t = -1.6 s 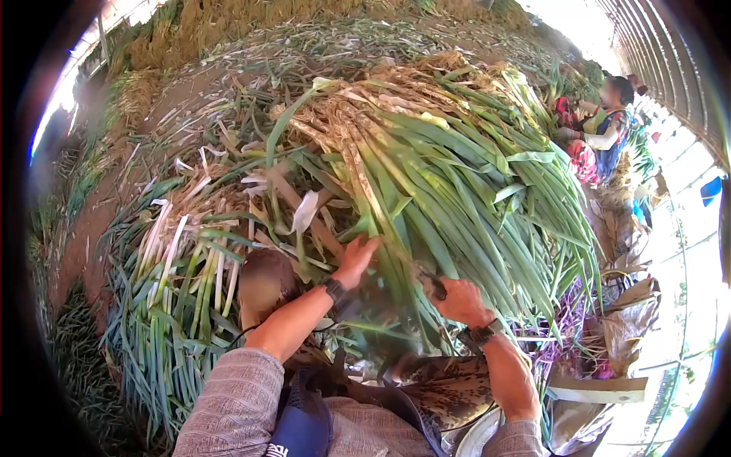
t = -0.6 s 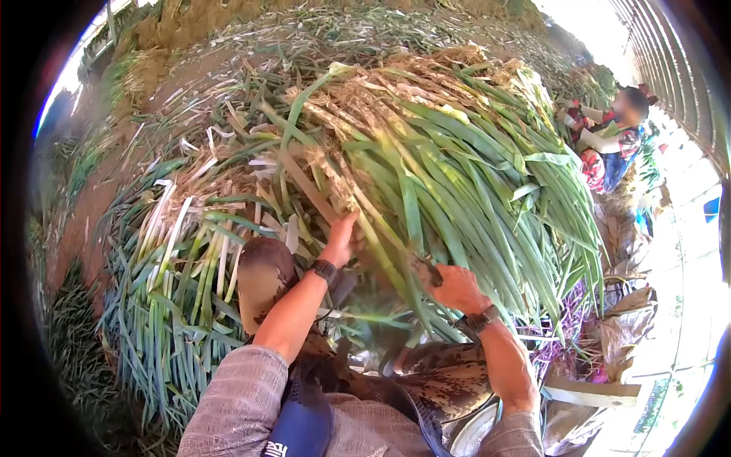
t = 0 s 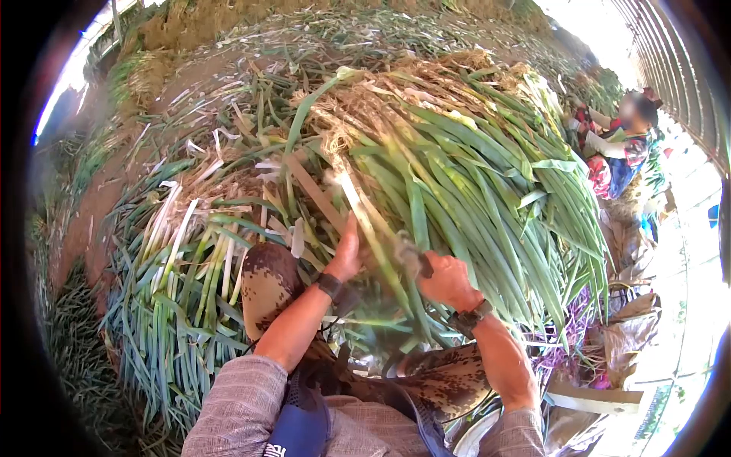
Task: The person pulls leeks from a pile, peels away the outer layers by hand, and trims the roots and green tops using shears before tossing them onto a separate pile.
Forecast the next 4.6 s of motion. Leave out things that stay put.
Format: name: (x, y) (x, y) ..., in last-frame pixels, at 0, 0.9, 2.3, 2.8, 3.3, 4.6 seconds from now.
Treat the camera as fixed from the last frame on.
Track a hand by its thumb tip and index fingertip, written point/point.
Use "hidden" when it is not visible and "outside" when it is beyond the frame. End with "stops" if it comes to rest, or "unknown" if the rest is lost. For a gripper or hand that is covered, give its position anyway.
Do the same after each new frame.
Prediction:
black-handled trimming tool: (411, 256) (401, 233) (436, 272) (451, 298) (434, 277) (422, 270)
left hand: (349, 206)/(375, 223) (347, 207)/(372, 222) (357, 191)/(360, 193) (363, 199)/(367, 199) (370, 203)/(376, 202) (361, 196)/(364, 199)
right hand: (415, 269)/(423, 258) (407, 247)/(414, 236) (446, 289)/(456, 284) (460, 309)/(468, 306) (441, 288)/(451, 287) (433, 285)/(437, 277)

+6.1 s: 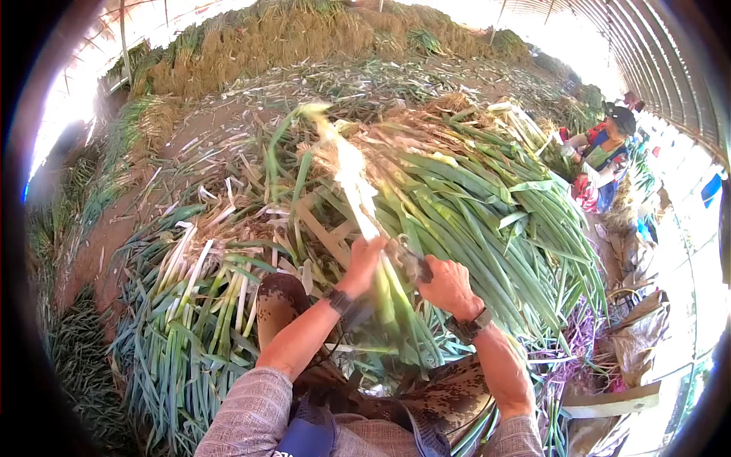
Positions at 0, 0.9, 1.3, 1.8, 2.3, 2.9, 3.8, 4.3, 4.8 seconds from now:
black-handled trimming tool: (409, 260) (417, 284) (435, 259) (472, 230) (474, 242) (444, 228) (476, 229) (480, 250) (454, 209)
pair of leeks: (380, 258) (110, 120) hidden hidden hidden hidden hidden hidden hidden
small bunch of leeks: hidden hidden hidden hidden (410, 213) (407, 220) (417, 204) (429, 211) (423, 209)
left hand: (383, 234)/(384, 235) (141, 77)/(127, 69) (274, 206)/(268, 210) (416, 185)/(414, 175) (422, 225)/(417, 219) (398, 217)/(396, 214) (411, 196)/(417, 203) (408, 198)/(427, 204) (407, 195)/(422, 199)
right hand: (420, 275)/(427, 265) (429, 304)/(434, 293) (437, 279)/(448, 277) (474, 248)/(489, 254) (480, 255)/(492, 257) (451, 232)/(463, 233) (483, 241)/(493, 238) (491, 257)/(501, 255) (458, 215)/(471, 214)

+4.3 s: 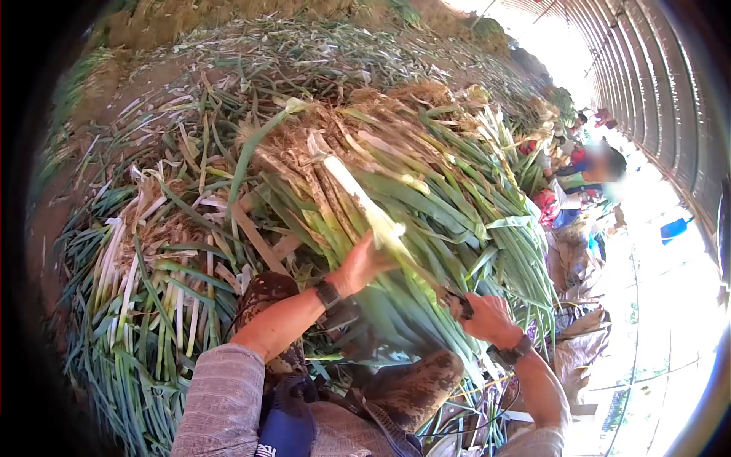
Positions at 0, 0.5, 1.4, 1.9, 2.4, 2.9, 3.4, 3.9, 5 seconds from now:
black-handled trimming tool: (448, 297) (425, 247) (415, 233) (399, 245) (393, 242) (416, 235) (424, 296) (408, 288) (393, 291)
small bunch of leeks: (394, 242) (387, 239) (389, 245) (381, 261) (362, 261) (342, 241) (240, 167) (104, 155) hidden
thick leek: hidden hidden hidden hidden hidden hidden hidden (357, 265) (335, 262)
left hand: (371, 225)/(391, 230) (370, 222)/(387, 223) (369, 214)/(371, 206) (363, 234)/(362, 230) (340, 225)/(349, 227) (305, 171)/(314, 186) (182, 90)/(196, 102) (120, 134)/(112, 136) (329, 228)/(324, 229)
right hand: (459, 308)/(469, 306) (431, 259)/(443, 256) (421, 240)/(436, 236) (415, 251)/(425, 239) (405, 252)/(414, 241) (422, 252)/(436, 247) (436, 314)/(445, 308) (423, 303)/(427, 298) (406, 308)/(409, 292)

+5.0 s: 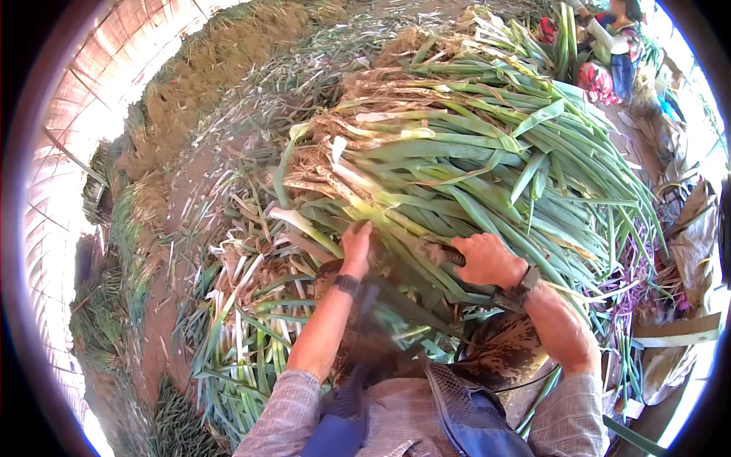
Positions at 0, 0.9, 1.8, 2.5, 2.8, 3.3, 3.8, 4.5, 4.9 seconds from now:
black-handled trimming tool: (437, 251) (425, 234) (416, 242) (419, 236) (418, 238) (397, 225) (466, 251) (494, 253) (486, 260)
thick leek: (394, 242) (394, 237) (403, 242) (388, 241) (383, 247) (375, 248) (380, 254) (219, 197) (94, 271)
left hand: (366, 216)/(367, 217) (356, 199)/(355, 199) (374, 222)/(372, 226) (354, 225)/(358, 218) (315, 210)/(343, 204) (300, 210)/(347, 207) (343, 222)/(356, 223) (133, 145)/(151, 143) (70, 194)/(65, 188)
right hand: (457, 264)/(457, 245) (443, 249)/(442, 227) (435, 254)/(431, 239) (440, 244)/(435, 228) (439, 247)/(435, 229) (418, 239)/(412, 216) (490, 262)/(485, 248) (518, 267)/(520, 253) (508, 263)/(510, 253)

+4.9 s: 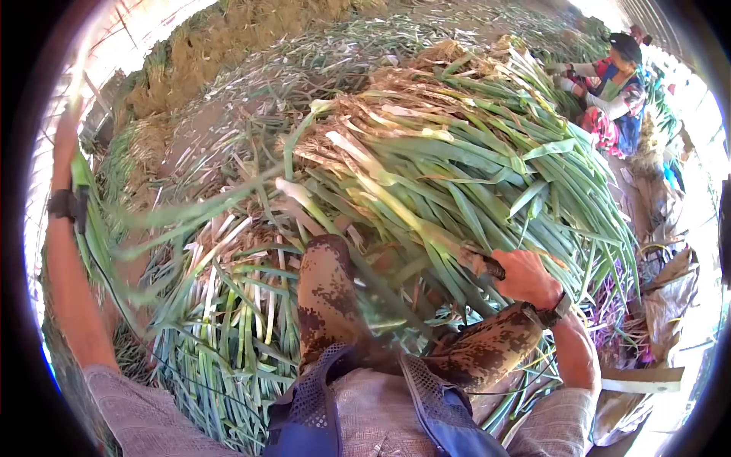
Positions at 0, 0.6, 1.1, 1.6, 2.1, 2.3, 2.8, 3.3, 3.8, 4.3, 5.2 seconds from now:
black-handled trimming tool: (477, 262) (451, 241) (483, 267) (466, 250) (443, 233) (435, 236) (435, 241) (432, 239) (431, 263) (434, 241) (487, 185)
slender leek: (405, 215) (389, 204) (404, 217) (416, 237) (416, 248) (414, 248) (411, 254) (407, 254) (329, 190) (112, 185) hidden
left hand: (85, 101)/(81, 95) (371, 183)/(376, 182) (376, 179)/(373, 185) (413, 226)/(415, 224) (403, 230)/(410, 225) (405, 232)/(413, 228) (399, 245)/(408, 237) (414, 248)/(420, 245) (295, 147)/(298, 152) (110, 140)/(102, 137) (381, 329)/(496, 233)
right hand: (497, 269)/(500, 260) (469, 254)/(467, 238) (496, 281)/(500, 267) (481, 265)/(483, 249) (457, 247)/(457, 229) (449, 245)/(448, 230) (455, 251)/(452, 234) (453, 251)/(451, 233) (449, 269)/(447, 253) (452, 256)/(454, 239) (499, 202)/(507, 192)

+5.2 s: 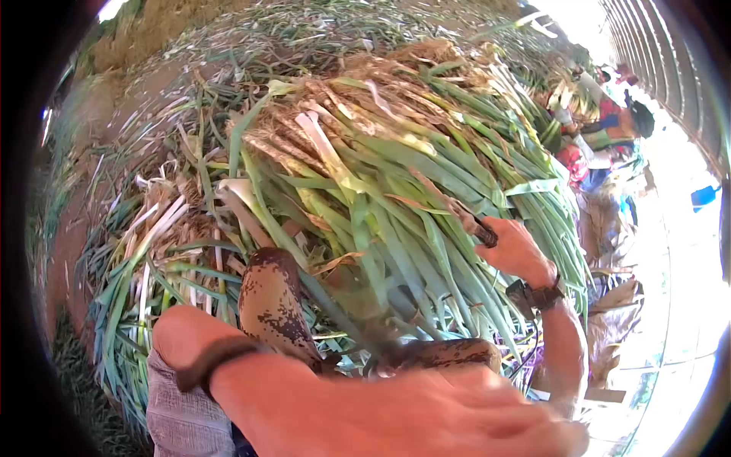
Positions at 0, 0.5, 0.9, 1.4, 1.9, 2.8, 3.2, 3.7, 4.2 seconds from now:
black-handled trimming tool: (469, 222) (526, 233) (501, 242) (476, 197) (506, 234) (432, 256) (421, 248) (362, 199) (399, 229)
leek with muddy outer skin: hidden hidden hidden (387, 156) (391, 184) (372, 239) (368, 228) (359, 221) (350, 212)
left hand: outside/(576, 434) (410, 181)/(428, 133) (384, 224)/(393, 185) (380, 167)/(383, 133) (379, 193)/(391, 177) (356, 236)/(362, 251) (342, 208)/(347, 214) (347, 199)/(342, 211) (317, 168)/(310, 177)
right hand: (480, 244)/(489, 233) (537, 258)/(545, 250) (511, 268)/(519, 253) (495, 218)/(497, 207) (523, 257)/(528, 242) (455, 271)/(459, 261) (445, 265)/(448, 253) (386, 207)/(390, 198) (415, 246)/(415, 225)

